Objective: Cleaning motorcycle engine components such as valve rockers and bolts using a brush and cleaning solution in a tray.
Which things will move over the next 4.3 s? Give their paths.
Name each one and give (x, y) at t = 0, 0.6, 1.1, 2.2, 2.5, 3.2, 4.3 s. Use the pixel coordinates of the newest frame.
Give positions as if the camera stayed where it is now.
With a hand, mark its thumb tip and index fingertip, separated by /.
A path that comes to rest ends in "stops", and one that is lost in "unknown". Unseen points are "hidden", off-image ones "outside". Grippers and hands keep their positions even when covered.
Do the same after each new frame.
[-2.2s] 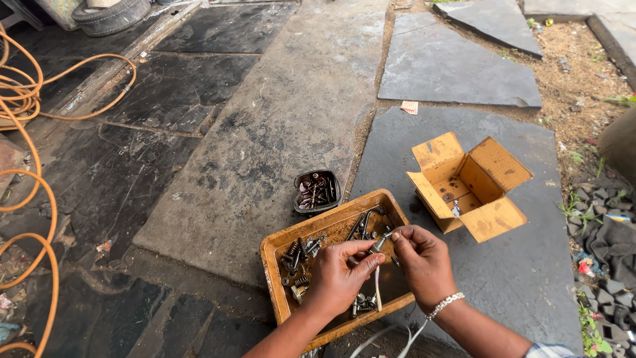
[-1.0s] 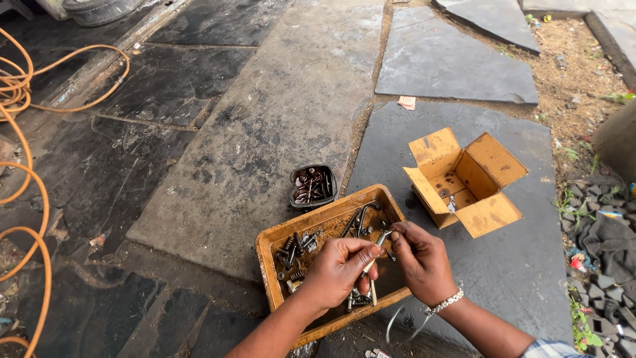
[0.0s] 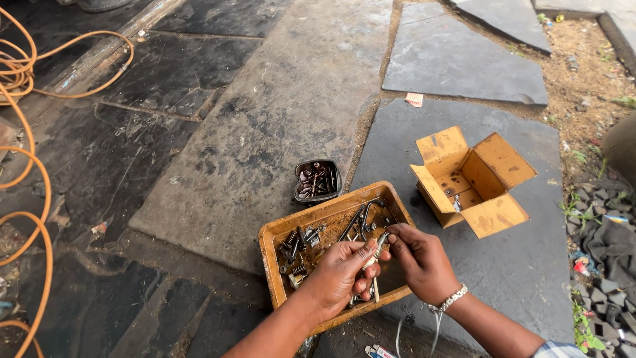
spark plug: (376, 253) (379, 247) (370, 254) (376, 244) (373, 250) (372, 247) (360, 238)
thin grey wire cable: (435, 330) (436, 334) (405, 318) (387, 238) (388, 233) (438, 339) (442, 333)
left hand: (374, 246)/(383, 262) (380, 249)/(374, 247) (368, 243)/(383, 257) (370, 244)/(376, 259) (373, 240)/(386, 260) (379, 257)/(368, 249) (361, 248)/(355, 242)
right hand: (390, 242)/(387, 236) (393, 242)/(392, 236) (397, 242)/(392, 232) (400, 253)/(388, 237) (400, 250)/(390, 233) (396, 258)/(385, 244) (421, 231)/(417, 224)

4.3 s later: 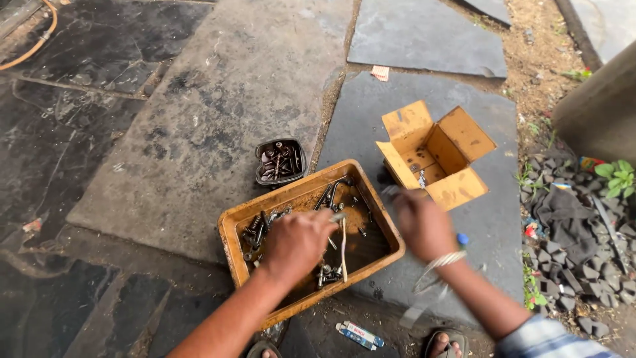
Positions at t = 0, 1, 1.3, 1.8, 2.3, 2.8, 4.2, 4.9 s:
spark plug: (335, 218) (358, 215) (363, 214) (317, 230) (334, 250) (331, 233) (328, 226) (324, 238)
thin grey wire cable: (417, 306) (444, 260) (515, 237) (438, 273) (387, 296) (374, 265) (352, 289) (334, 299)
left hand: (336, 228)/(330, 222) (365, 248)/(362, 250) (363, 219)/(360, 215) (320, 238)/(316, 222) (341, 261)/(335, 242) (336, 245)/(331, 229) (327, 238)/(336, 239) (322, 233)/(335, 247)
right hand: (396, 208)/(392, 200) (423, 193)/(418, 186) (423, 190)/(420, 185) (408, 189)/(404, 184) (371, 228)/(360, 200) (356, 230)/(352, 220) (345, 218)/(341, 231) (348, 216)/(344, 231)

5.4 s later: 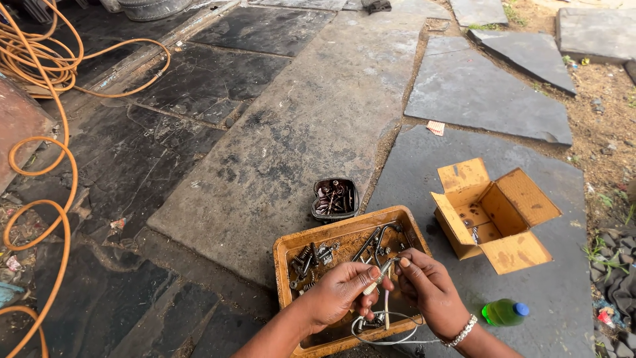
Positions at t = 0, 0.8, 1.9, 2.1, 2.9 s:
spark plug: (376, 280) (374, 282) (371, 281) (371, 285) (358, 279)
thin grey wire cable: (388, 341) (395, 334) (406, 340) (438, 339) hidden
left hand: (376, 268)/(389, 291) (368, 266)/(388, 297) (371, 274)/(376, 296) (370, 275)/(381, 300) (358, 285)/(351, 270)
right hand: (403, 264)/(403, 278) (402, 266)/(389, 269) (396, 270)/(399, 285) (395, 272)/(396, 287) (376, 273)/(380, 283)

